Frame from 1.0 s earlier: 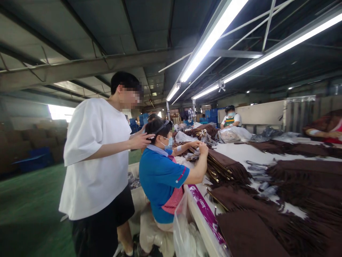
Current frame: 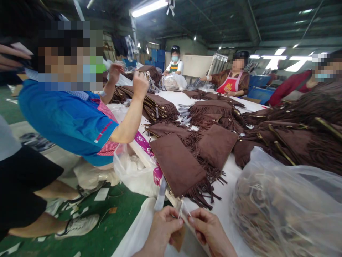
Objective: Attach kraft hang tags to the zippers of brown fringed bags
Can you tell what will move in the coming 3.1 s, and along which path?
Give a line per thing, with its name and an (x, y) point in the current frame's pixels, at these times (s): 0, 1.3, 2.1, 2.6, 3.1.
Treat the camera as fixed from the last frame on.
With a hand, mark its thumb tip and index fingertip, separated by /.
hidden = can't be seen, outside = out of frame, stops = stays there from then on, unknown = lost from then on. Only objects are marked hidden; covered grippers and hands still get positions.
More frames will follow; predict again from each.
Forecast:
kraft hang tag with white string: (179, 236) (185, 238) (184, 237) (186, 230) (193, 226)
left hand: (185, 219)/(179, 219) (187, 215)/(187, 213) (185, 216)/(185, 213) (184, 215)/(182, 214) (177, 218)/(174, 218)

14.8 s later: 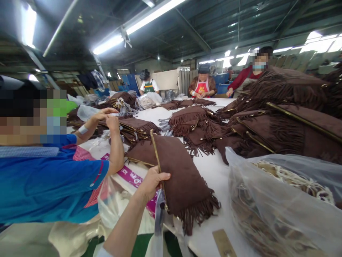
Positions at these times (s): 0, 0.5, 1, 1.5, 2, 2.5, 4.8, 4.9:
brown fringed bag: (182, 175) (191, 179) (190, 179) (186, 178) (185, 178) (185, 177) hidden (188, 178)
kraft hang tag with white string: (224, 243) (224, 243) (208, 236) hidden hidden hidden hidden hidden
left hand: (171, 175)/(169, 173) (179, 217)/(177, 210) (177, 220)/(179, 218) (174, 216)/(181, 221) (173, 216)/(178, 218) (175, 217)/(179, 218) unknown

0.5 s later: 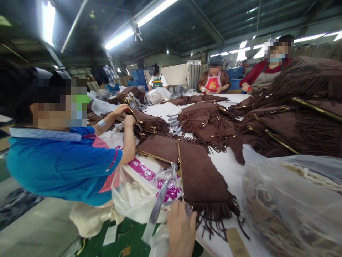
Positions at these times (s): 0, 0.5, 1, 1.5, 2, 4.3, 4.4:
kraft hang tag with white string: (236, 243) (220, 232) hidden hidden hidden hidden hidden
left hand: (190, 211)/(187, 204) (187, 213)/(190, 212) (185, 210)/(192, 216) (184, 210)/(189, 212) (186, 211)/(190, 212) unknown

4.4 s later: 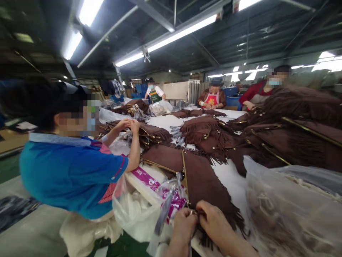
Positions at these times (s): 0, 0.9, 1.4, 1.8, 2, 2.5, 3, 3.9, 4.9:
kraft hang tag with white string: hidden hidden hidden outside outside outside outside (211, 252) (210, 252)
left hand: (198, 214)/(198, 216) (201, 220)/(200, 222) (198, 222)/(199, 226) (197, 237)/(203, 245) (201, 231)/(205, 240) (200, 237)/(206, 241) (201, 243)/(202, 244) unknown
right hand: (207, 219)/(199, 218) (209, 226)/(203, 227) (208, 228)/(205, 232) (210, 247)/(210, 252) (211, 247)/(211, 252) (212, 247)/(211, 252) (220, 249)/(212, 248) (206, 236)/(205, 236) (204, 234)/(205, 238)

